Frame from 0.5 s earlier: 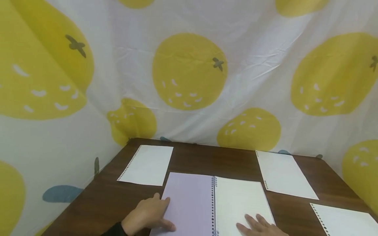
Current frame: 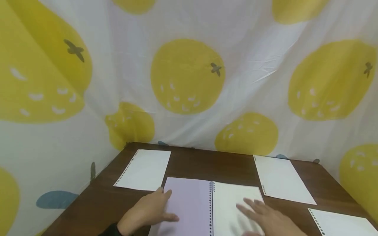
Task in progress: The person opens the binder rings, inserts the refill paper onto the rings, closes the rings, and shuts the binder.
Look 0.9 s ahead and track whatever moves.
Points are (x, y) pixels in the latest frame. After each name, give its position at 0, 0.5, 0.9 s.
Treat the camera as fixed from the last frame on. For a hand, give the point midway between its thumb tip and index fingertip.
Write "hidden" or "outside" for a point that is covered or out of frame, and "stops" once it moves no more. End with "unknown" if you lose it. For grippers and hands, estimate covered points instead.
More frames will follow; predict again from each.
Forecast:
left hand: (177, 193) (205, 168) unknown
right hand: (231, 201) (217, 167) unknown

